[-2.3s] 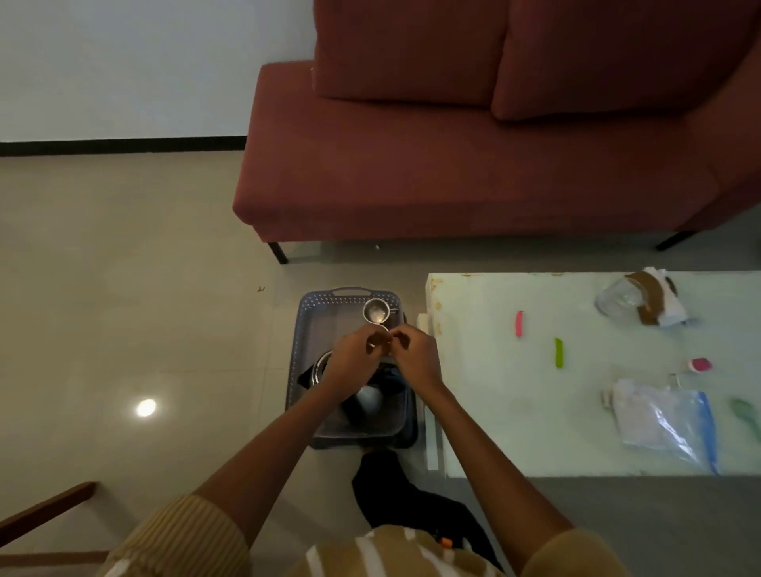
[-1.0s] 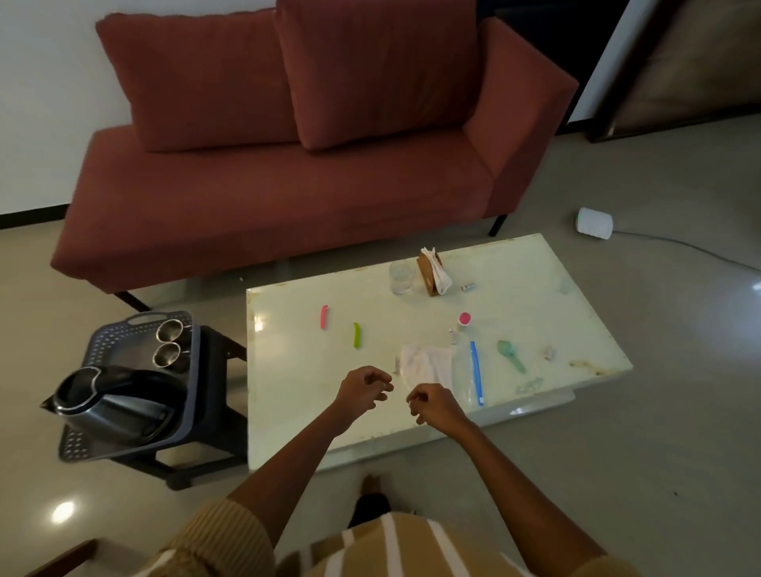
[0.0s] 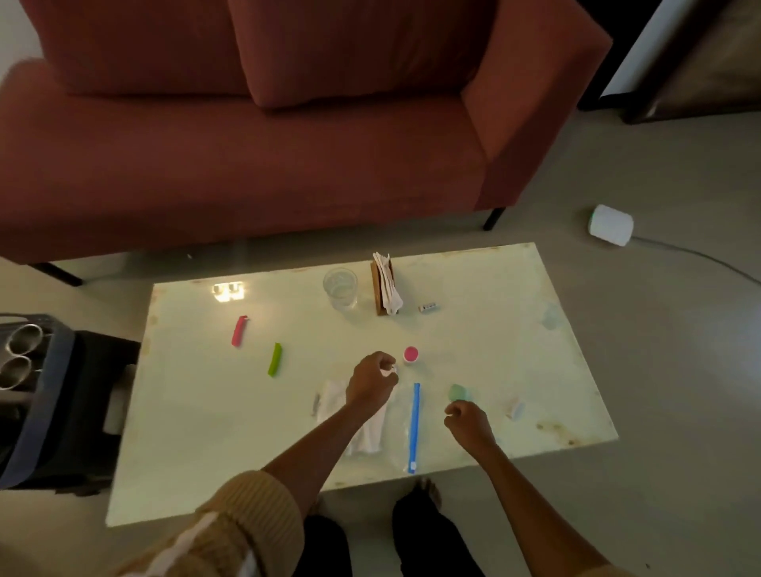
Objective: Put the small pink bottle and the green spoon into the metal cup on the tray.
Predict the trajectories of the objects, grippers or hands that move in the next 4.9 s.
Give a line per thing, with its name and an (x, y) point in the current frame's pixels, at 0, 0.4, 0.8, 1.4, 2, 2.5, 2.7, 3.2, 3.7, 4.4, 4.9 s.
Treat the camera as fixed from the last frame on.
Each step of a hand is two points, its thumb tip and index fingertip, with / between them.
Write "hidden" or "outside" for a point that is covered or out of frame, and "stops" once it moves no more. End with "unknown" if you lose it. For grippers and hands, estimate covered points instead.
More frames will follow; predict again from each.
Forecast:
small white bottle with pink cap: (410, 355) (414, 355) (409, 345) (370, 348) outside outside outside outside outside outside outside
green measuring spoon: (458, 395) (458, 395) (456, 384) (443, 336) (107, 517) outside outside outside outside outside outside
left hand: (394, 377)/(393, 365) (419, 360)/(413, 344) (413, 341)/(405, 332) (364, 332)/(354, 315) outside outside outside outside outside outside outside
right hand: (448, 420)/(446, 415) (456, 405)/(458, 383) (456, 383)/(453, 372) (446, 308)/(433, 297) (72, 509)/(48, 512) outside outside outside outside outside outside

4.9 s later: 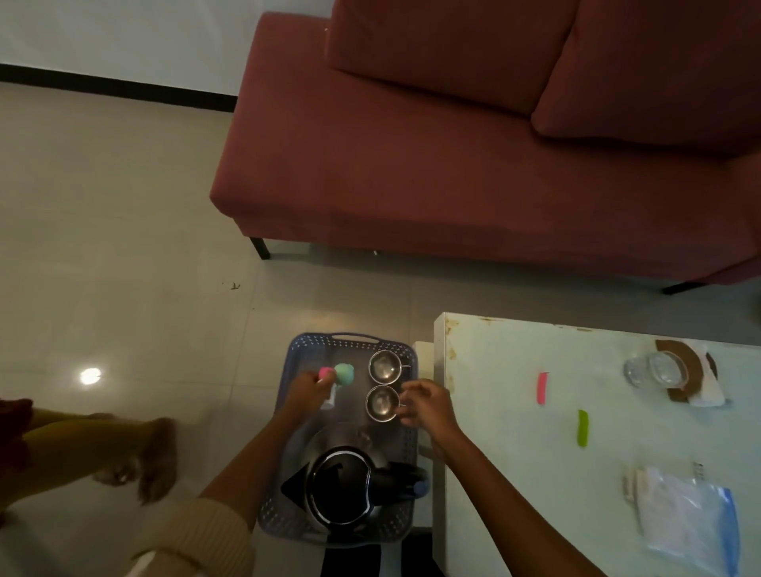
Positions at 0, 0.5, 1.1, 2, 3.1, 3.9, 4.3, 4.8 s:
small white bottle with pink cap: (327, 385) (356, 380) (348, 407) (355, 413) stops
green measuring spoon: (344, 375) (357, 367) (357, 367) (357, 367) (357, 367) (357, 367) hidden hidden
left hand: (337, 368)/(329, 394) (356, 368)/(359, 381) (351, 425)/(354, 401) (358, 391)/(354, 397) (438, 406)/(446, 398) outside outside outside
right hand: (407, 392)/(400, 388) (425, 418)/(418, 414) (433, 430)/(425, 426) (443, 440)/(434, 437) (480, 424)/(469, 424) outside outside outside

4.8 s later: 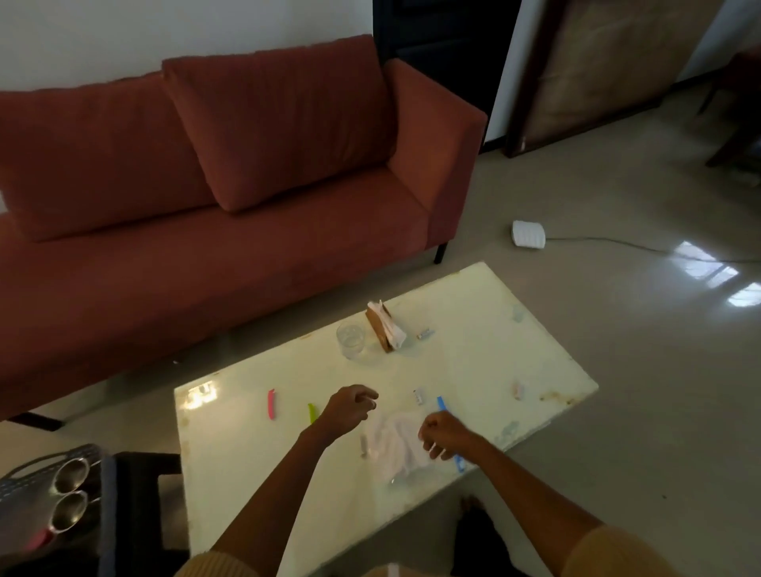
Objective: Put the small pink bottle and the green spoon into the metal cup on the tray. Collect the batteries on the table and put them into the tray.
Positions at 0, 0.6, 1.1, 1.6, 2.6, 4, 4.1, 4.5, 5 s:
white battery: (518, 389) (518, 389) (519, 390) (458, 370) hidden (392, 440) (393, 446) (387, 453) hidden
white battery: (419, 396) (419, 396) (419, 396) (419, 396) (419, 396) (415, 391) (416, 387) (392, 412) hidden
left hand: (369, 402)/(376, 399) (426, 356)/(435, 351) (432, 388)/(443, 381) (439, 367)/(441, 370) (388, 392)/(398, 399) (389, 424)/(395, 422) (392, 427)/(395, 426) (382, 436)/(388, 430) (354, 460)/(360, 455)
right hand: (424, 435)/(424, 441) (471, 366)/(470, 370) (517, 388)/(519, 386) (456, 377)/(455, 367) (440, 350)/(428, 345) (417, 395)/(415, 387) (420, 390)/(415, 384) (397, 423)/(387, 411) (369, 436)/(361, 431)

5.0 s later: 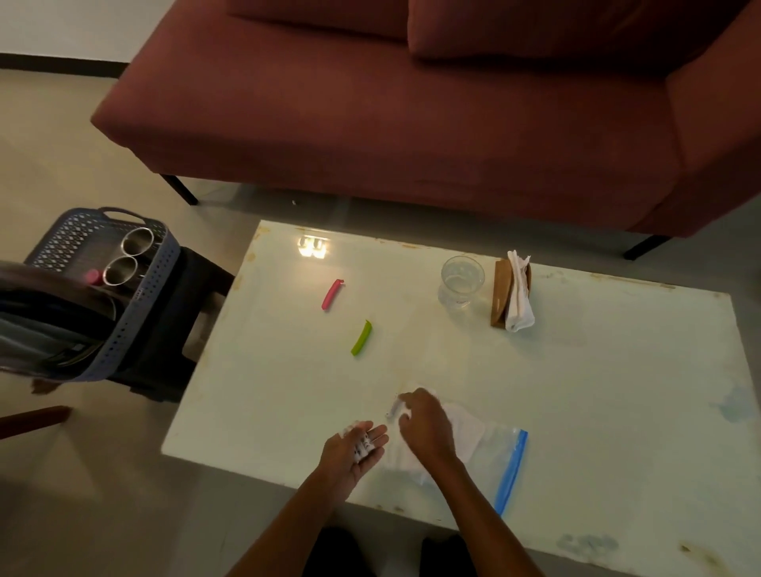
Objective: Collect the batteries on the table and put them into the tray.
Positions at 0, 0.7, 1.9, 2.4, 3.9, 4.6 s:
white battery: (395, 409) (318, 421) (133, 563) (13, 479) hidden hidden
left hand: (369, 425)/(378, 426) (290, 432)/(313, 434) outside outside outside outside
right hand: (403, 412)/(399, 399) (299, 453)/(299, 394) (17, 573)/(36, 560) outside (3, 216)/outside (59, 296)/(44, 287)

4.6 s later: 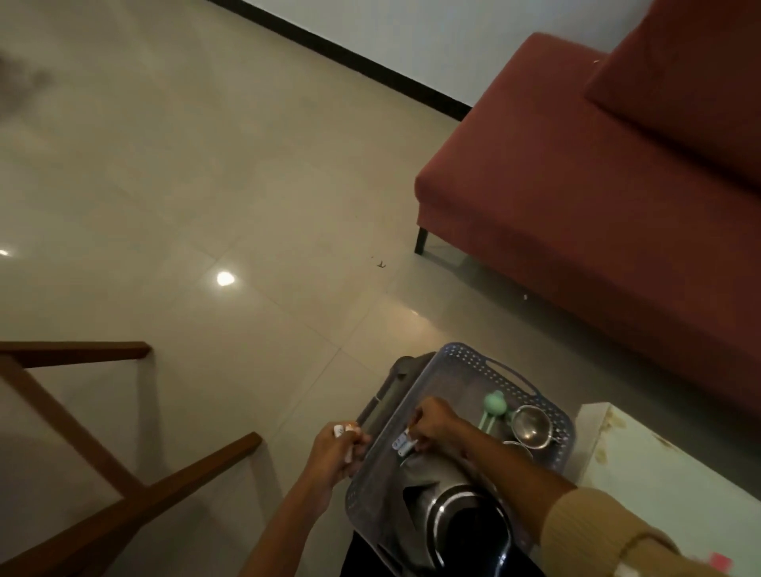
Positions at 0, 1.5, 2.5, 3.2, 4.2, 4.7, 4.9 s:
left hand: (357, 431)/(365, 432) (422, 443)/(420, 417) (374, 426)/(388, 418) (381, 437)/(392, 430) (385, 437)/(397, 431) (505, 437)/(516, 434) (613, 501)/(641, 507)
right hand: (414, 439)/(416, 435) (424, 433)/(412, 420) (433, 426)/(424, 422) (427, 420)/(418, 420) (413, 444)/(403, 443) (579, 485)/(558, 469) outside

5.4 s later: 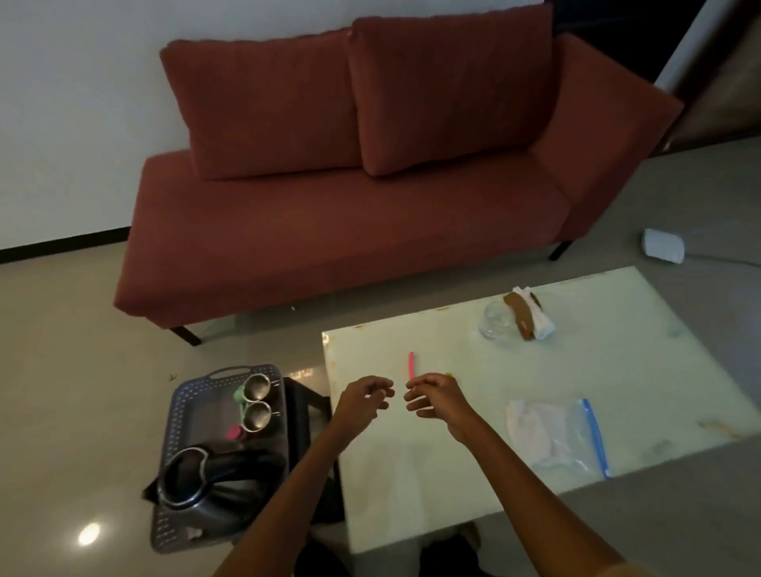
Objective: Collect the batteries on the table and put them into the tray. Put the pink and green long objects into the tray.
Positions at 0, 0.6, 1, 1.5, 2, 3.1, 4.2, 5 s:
pink bag clip: (411, 365) (411, 365) (411, 365) (411, 365) (411, 365) (389, 368) (152, 419) (127, 425)
green bag clip: (449, 376) (449, 376) (448, 384) (403, 369) (361, 380) (383, 384) (144, 433) (127, 436)
left hand: (379, 392)/(390, 387) (413, 378)/(423, 373) (421, 405)/(432, 399) (409, 364)/(415, 366) (369, 377)/(370, 373) (384, 371)/(391, 372) (123, 425)/(141, 423) (92, 447)/(99, 445)
right hand: (418, 391)/(407, 390) (467, 397)/(463, 400) (447, 404)/(444, 392) (409, 374)/(409, 370) (415, 386)/(411, 375) (395, 381)/(400, 368) (144, 445)/(146, 422) (135, 420)/(139, 411)

